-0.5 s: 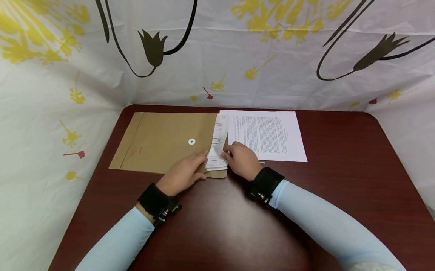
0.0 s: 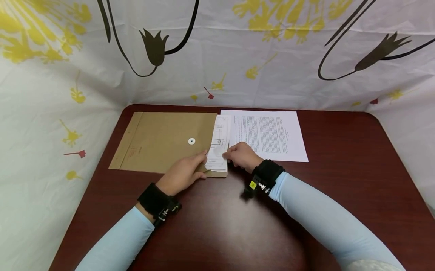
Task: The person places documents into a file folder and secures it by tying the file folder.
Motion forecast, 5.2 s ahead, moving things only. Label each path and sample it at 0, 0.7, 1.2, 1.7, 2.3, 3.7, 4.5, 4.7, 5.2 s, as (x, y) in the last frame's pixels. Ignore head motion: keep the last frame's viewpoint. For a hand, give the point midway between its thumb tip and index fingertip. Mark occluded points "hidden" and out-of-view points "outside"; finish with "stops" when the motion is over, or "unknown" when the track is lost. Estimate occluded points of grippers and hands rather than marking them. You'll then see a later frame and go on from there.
white printed form with tables: (218, 142) (218, 141) (221, 143) (223, 143) (218, 143) (215, 151) stops
right hand: (227, 158) (225, 153) (228, 155) (234, 156) (217, 157) (274, 155) (274, 157) (274, 158) (273, 152)

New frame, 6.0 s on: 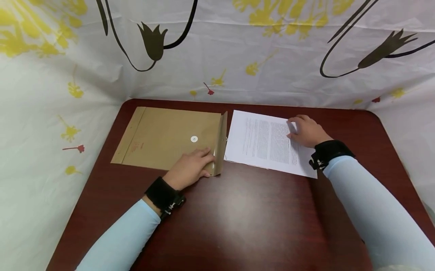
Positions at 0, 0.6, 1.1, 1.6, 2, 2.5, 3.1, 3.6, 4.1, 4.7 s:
stapled white text document: (271, 142) (274, 145) (277, 137) (286, 130) (267, 136) (262, 140) (259, 175) (259, 158) (252, 151) (270, 151)
left hand: (216, 169) (217, 170) (218, 165) (228, 165) (241, 166) (227, 157) (221, 167) (213, 149) (214, 153) (219, 166)
right hand: (291, 129) (300, 133) (311, 140) (309, 145) (291, 154) (292, 160) (306, 160) (312, 157) (298, 164) (312, 161)

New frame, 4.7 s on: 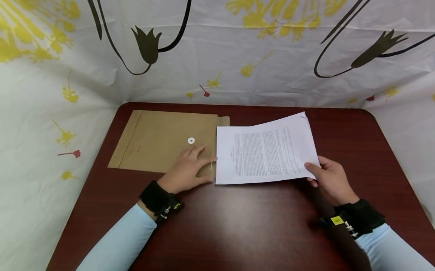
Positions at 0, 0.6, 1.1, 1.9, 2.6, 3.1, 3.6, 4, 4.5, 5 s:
stapled white text document: (266, 152) (264, 144) (261, 141) (256, 143) (258, 141) (243, 145) (239, 146) (234, 146) (231, 146) (228, 145)
left hand: (216, 168) (213, 175) stops
right hand: (308, 161) (307, 155) (302, 150) (297, 149) (298, 151) (281, 155) (281, 161) (269, 160) (255, 160) (245, 158)

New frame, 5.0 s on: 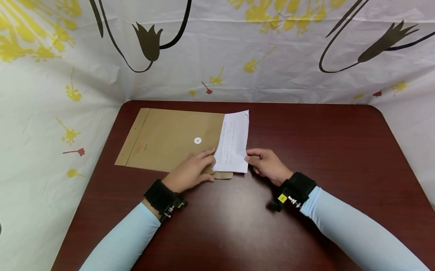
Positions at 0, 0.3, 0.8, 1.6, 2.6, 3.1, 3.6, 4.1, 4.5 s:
brown string-tie file envelope: (176, 139) (177, 140) (178, 140) (178, 140) (179, 140) (179, 141) (182, 144) (189, 146) (200, 151)
left hand: (215, 175) (216, 175) (216, 175) (216, 175) (219, 164) (210, 161) (216, 157) (214, 158) (207, 154)
right hand: (248, 155) (243, 156) (240, 159) (223, 156) (228, 156) (237, 161) (223, 173) (228, 176) (238, 170)

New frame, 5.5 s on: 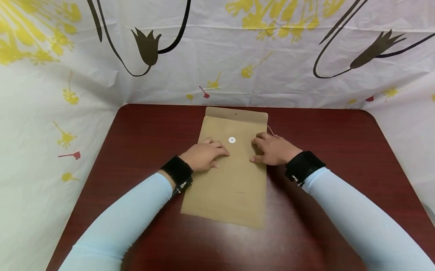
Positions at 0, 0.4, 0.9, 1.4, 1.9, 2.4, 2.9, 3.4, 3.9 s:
brown string-tie file envelope: (229, 164) (236, 164) stops
left hand: (227, 161) (224, 149) (225, 130) (224, 133) (224, 136) stops
right hand: (256, 151) (257, 149) (258, 148) (258, 148) (258, 148) (239, 126) (245, 129) stops

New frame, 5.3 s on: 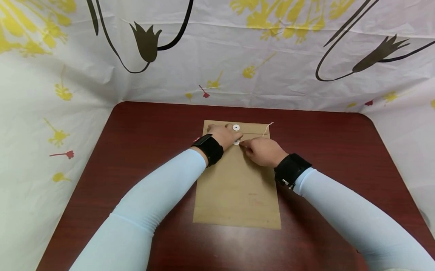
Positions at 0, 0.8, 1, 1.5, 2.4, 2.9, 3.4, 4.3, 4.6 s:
left hand: (234, 140) (235, 139) (231, 136) (221, 139) stops
right hand: (246, 146) (241, 148) (246, 147) (240, 151) (239, 133) (247, 140) (237, 147) (246, 144) (241, 150)

